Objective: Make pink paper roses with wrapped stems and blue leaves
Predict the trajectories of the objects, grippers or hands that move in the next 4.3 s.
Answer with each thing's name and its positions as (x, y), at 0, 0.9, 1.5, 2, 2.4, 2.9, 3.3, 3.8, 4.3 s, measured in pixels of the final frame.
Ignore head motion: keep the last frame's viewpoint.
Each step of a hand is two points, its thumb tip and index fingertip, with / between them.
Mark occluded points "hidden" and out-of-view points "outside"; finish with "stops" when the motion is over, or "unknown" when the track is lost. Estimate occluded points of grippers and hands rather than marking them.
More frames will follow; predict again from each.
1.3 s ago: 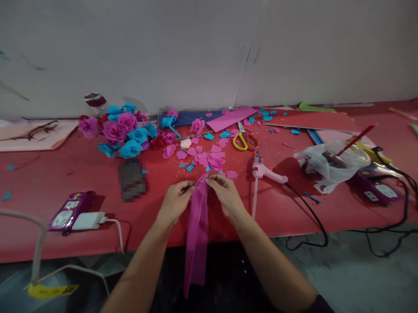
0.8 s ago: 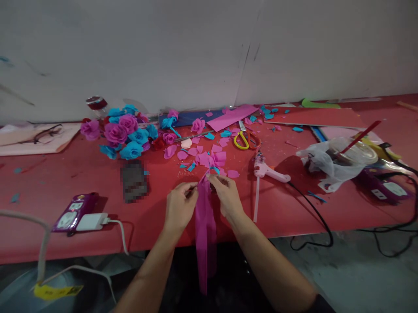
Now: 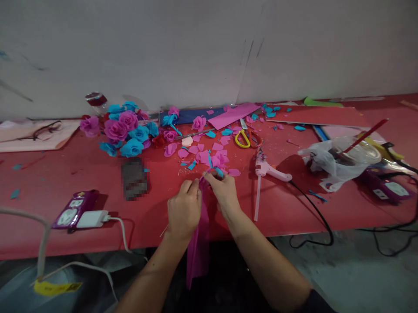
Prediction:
pink paper rose with wire stem and blue leaves: (217, 163) (214, 163) (193, 154) (185, 161) (187, 165) (189, 164) (184, 165) (182, 166) (182, 162)
long pink crepe paper strip: (199, 237) (203, 231) (223, 225) (222, 221) (223, 224) (223, 224) (224, 229) (243, 224) (217, 227)
left hand: (197, 190)/(198, 179) (201, 185)/(205, 184) (197, 177)/(197, 178) (195, 184)/(190, 175) (195, 186)/(186, 179) (198, 187)/(188, 179) (198, 185)/(185, 178) (194, 184)/(178, 179) (195, 185)/(191, 182)
right hand: (205, 172)/(209, 178) (205, 175)/(206, 179) (196, 187)/(198, 183) (194, 198)/(199, 199) (198, 199)/(199, 205) (198, 201)/(199, 203) (198, 199)/(199, 204) (198, 200)/(194, 200) (197, 199)/(193, 203)

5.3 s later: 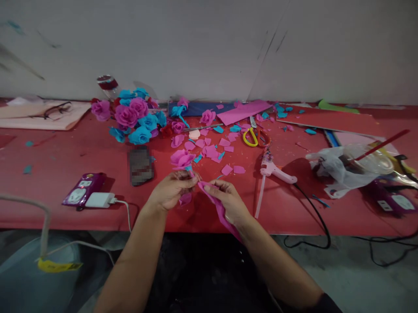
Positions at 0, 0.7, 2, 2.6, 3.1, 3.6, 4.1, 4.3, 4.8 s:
pink paper rose with wire stem and blue leaves: (183, 161) (207, 183) (206, 161) (209, 157) (202, 164) (205, 161) (204, 164) (204, 164) (200, 161)
long pink crepe paper strip: (223, 215) (257, 232) (242, 244) (221, 199) (233, 207) (246, 212) (235, 210) (232, 208) (231, 220)
left hand: (200, 178)/(198, 177) (214, 197)/(210, 188) (211, 184)/(209, 172) (210, 182)/(213, 180) (206, 183)/(206, 179) (207, 190)/(208, 180) (205, 202)/(201, 203) (210, 191)/(204, 191) (203, 185)/(201, 187)
right hand: (206, 187)/(207, 190) (215, 200)/(214, 201) (220, 194)/(216, 182) (229, 200)/(225, 198) (211, 215)/(212, 197) (217, 230)/(216, 201) (254, 218)/(257, 230) (239, 224)/(237, 230) (291, 201)/(283, 198)

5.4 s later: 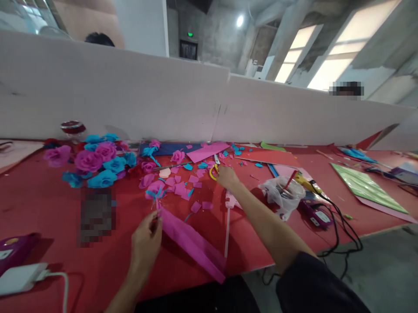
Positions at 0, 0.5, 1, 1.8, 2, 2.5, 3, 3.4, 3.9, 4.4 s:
pink paper rose with wire stem and blue leaves: (155, 190) (160, 195) (163, 192) stops
long pink crepe paper strip: (193, 243) (196, 243) (196, 245) (191, 254) (192, 254) (191, 256) (194, 248) stops
scissors with yellow and red handles: (216, 170) (220, 162) (244, 163) outside (198, 304) (181, 284) (178, 290) (179, 278) (179, 274) (179, 270)
left hand: (162, 220)/(161, 212) (167, 225)/(168, 218) (163, 239)/(161, 225) (162, 235)/(161, 241) (164, 236)/(162, 242) (167, 238)/(162, 246) (167, 237)/(165, 241) (165, 236)/(165, 237) (165, 240)/(165, 239) (160, 236)/(160, 236)
right hand: (218, 176)/(218, 174) (214, 161)/(216, 158) (234, 168)/(237, 167) (200, 308)/outside (188, 288)/outside (171, 270)/(168, 284) (169, 268)/(166, 281) (172, 254)/(166, 272) unknown

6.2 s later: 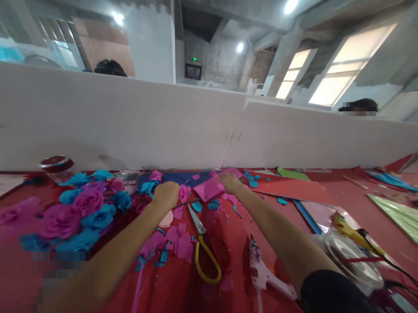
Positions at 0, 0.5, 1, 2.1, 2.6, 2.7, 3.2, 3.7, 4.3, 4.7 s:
folded pink crepe paper sheet: (217, 185) (246, 195) stops
dark blue paper pack in clear plastic: (180, 179) (184, 179) (180, 170) (173, 180) (178, 178) (178, 176) (188, 187) stops
long brown crepe paper sheet: hidden hidden hidden (193, 180) (245, 155) (255, 139) (213, 204) (224, 213) (192, 263) (191, 257)
left hand: (175, 192)/(176, 195) (192, 183)/(194, 172) (189, 169)/(192, 167) (195, 186)/(197, 188) (192, 183)/(196, 184) (193, 183)/(197, 184) (222, 150)/(230, 151) (220, 160)/(208, 131) (193, 293)/(193, 273) outside

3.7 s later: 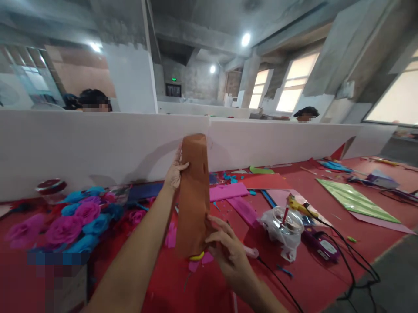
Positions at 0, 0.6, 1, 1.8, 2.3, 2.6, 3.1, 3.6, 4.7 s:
scissors with yellow and red handles: (197, 255) (197, 255) (199, 236) (228, 223) outside outside outside outside outside
long brown crepe paper sheet: (194, 196) (178, 240) (179, 241) (178, 247) (181, 241) (183, 247) (171, 254) (170, 262) (172, 256)
left hand: (191, 162)/(182, 144) (180, 260)/(180, 249) (186, 312)/(188, 302) outside (192, 307)/(194, 308) (179, 310)/(182, 302) outside outside outside
right hand: (211, 244)/(204, 245) outside/(183, 312) (201, 254)/(198, 249) (226, 243)/(222, 224) outside outside outside outside outside

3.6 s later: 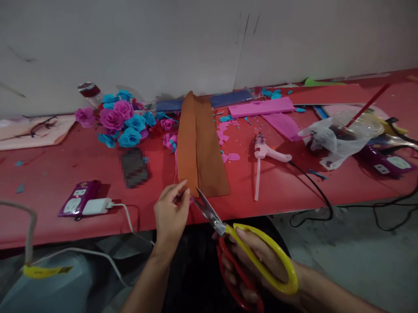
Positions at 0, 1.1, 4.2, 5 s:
scissors with yellow and red handles: (242, 250) (227, 239) (209, 148) (203, 144)
long brown crepe paper sheet: (199, 148) (200, 147) (196, 143) (194, 139)
left hand: (189, 190)/(187, 181) (190, 192)/(186, 183) (188, 184)/(178, 169) (187, 183)/(178, 170)
right hand: (233, 226)/(222, 254) (212, 230)/(205, 248) (206, 173)/(194, 198) (202, 160)/(193, 180)

